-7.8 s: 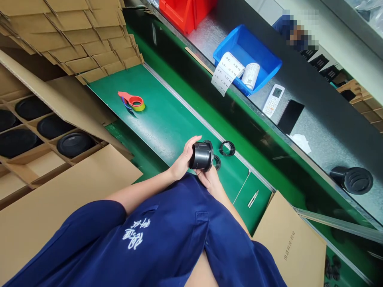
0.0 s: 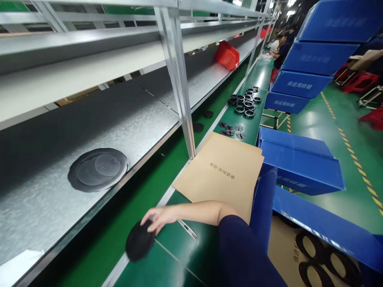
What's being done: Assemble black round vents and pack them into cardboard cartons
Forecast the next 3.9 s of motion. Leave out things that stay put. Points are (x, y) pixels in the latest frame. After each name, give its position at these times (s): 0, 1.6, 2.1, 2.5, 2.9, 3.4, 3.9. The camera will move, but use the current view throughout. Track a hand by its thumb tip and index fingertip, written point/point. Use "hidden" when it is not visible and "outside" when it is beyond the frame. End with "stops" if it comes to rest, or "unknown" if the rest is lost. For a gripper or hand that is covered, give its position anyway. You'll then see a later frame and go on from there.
black round vent: (140, 240) outside hidden hidden hidden hidden outside
right hand: (144, 238)/(141, 227) (215, 188)/(210, 182) outside unknown

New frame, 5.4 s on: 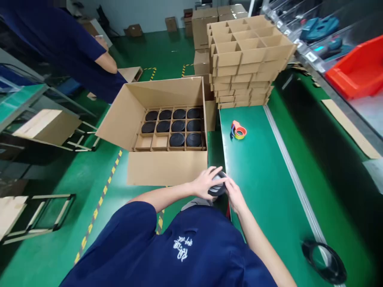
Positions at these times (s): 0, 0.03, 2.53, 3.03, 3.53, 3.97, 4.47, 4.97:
black round vent: hidden hidden hidden outside outside outside (308, 266) (322, 246)
left hand: (215, 199)/(226, 180) (209, 193)/(219, 176) unknown
right hand: (225, 180)/(222, 174) (219, 177)/(216, 171) outside outside outside outside (288, 258)/(318, 260) (300, 235)/(330, 244)

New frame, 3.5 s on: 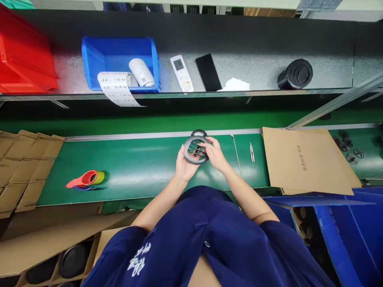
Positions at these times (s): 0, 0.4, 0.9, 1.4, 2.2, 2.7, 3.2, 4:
black round vent: (196, 150) (195, 152) (198, 157) (198, 137) (203, 160) (167, 226) outside outside
left hand: (184, 144)/(195, 140) (180, 146)/(194, 142) (191, 152)/(199, 150) (171, 173)/(174, 171) (167, 184)/(170, 186) (189, 223)/(165, 213) outside outside
right hand: (206, 147)/(198, 145) (212, 145)/(200, 144) (195, 170)/(195, 150) (194, 147)/(197, 133) (201, 155)/(203, 150) (162, 215)/(163, 208) unknown

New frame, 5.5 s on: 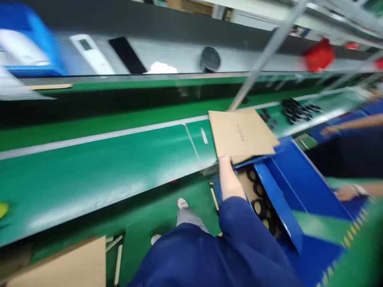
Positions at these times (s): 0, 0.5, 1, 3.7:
printed cardboard sheet: hidden hidden (30, 227) outside

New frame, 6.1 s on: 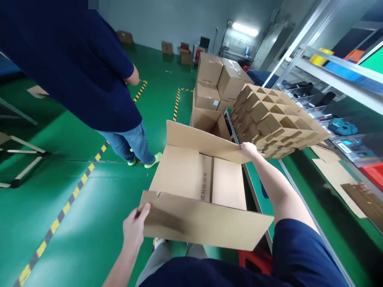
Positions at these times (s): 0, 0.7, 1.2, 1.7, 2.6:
cardboard carton: (200, 183) (194, 200) (195, 199) (190, 193) (189, 185)
right hand: (234, 151)/(238, 148) (220, 208)/(221, 196) (187, 170)/(187, 160) (155, 165)/(158, 169) (210, 185)/(218, 176)

